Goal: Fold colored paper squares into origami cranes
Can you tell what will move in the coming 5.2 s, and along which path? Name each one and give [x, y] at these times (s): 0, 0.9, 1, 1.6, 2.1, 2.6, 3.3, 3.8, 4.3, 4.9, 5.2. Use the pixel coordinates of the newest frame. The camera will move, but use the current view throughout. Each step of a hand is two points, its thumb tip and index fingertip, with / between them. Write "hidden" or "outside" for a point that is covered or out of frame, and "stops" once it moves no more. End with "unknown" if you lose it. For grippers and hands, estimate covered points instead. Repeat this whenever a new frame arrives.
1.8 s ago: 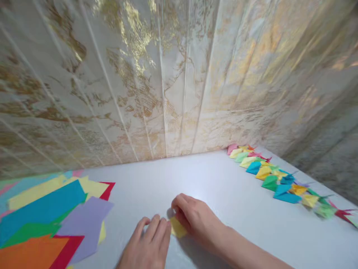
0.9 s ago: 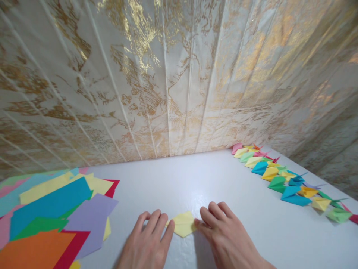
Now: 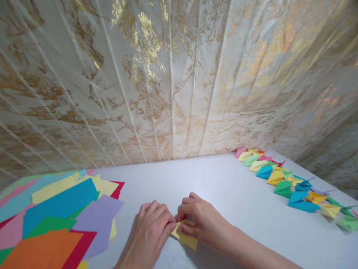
pale yellow origami paper: [185, 234] [180, 236] [180, 237] [177, 236] [181, 235] [170, 232] [172, 232] [169, 237] [170, 235] [184, 218] [183, 219]
left hand: [173, 221]/[172, 231] [165, 222]/[168, 239] [164, 222]/[169, 239] [168, 222]/[170, 239] [163, 224]/[168, 240] [146, 233]/[170, 233] [161, 234]/[162, 241] [162, 235]/[163, 248] [162, 236]/[161, 252] [182, 236]/[181, 255] [177, 244]/[182, 250]
right hand: [182, 228]/[179, 226] [178, 227]/[178, 236] [178, 228]/[179, 237] [179, 239]/[180, 241] [192, 250]/[183, 238] [178, 231]/[174, 229] [176, 235]/[171, 234] [168, 237]/[170, 243] [172, 230]/[175, 236] [166, 236]/[173, 234] [169, 237]/[176, 236]

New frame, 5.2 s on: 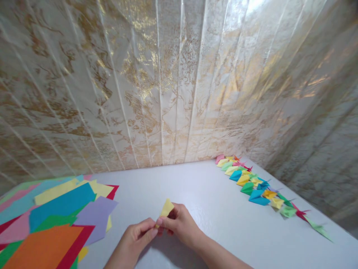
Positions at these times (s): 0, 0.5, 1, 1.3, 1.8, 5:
pale yellow origami paper: [166, 210] [162, 209] [163, 214] [164, 215] [164, 220] [266, 208]
left hand: [160, 226]/[164, 235] [156, 223]/[159, 227] [160, 224]/[163, 223] [158, 223]/[160, 219] [157, 221]/[158, 220] [118, 182]/[119, 177]
right hand: [154, 220]/[160, 223] [183, 184]/[184, 192] [161, 220]/[163, 220] [160, 221]/[164, 221] [158, 224]/[166, 226] [169, 221]/[157, 225]

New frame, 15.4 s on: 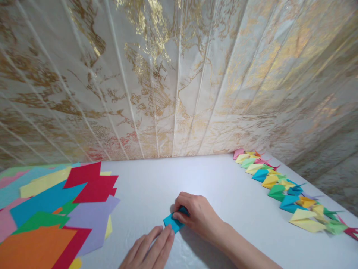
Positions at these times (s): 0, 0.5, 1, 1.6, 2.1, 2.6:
right hand: [177, 215]/[174, 216] [177, 214]/[173, 215] [177, 215]/[174, 215] [178, 231]/[172, 208] stops

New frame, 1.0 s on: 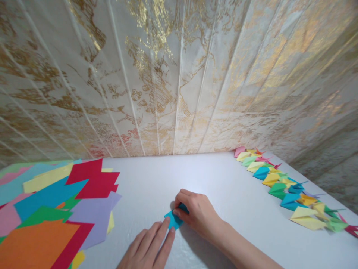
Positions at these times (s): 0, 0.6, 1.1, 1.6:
left hand: [163, 252]/[172, 233] [171, 267]/[173, 234] [171, 268]/[172, 235] [164, 255]/[172, 235]
right hand: [178, 211]/[175, 211] [179, 227]/[173, 204] stops

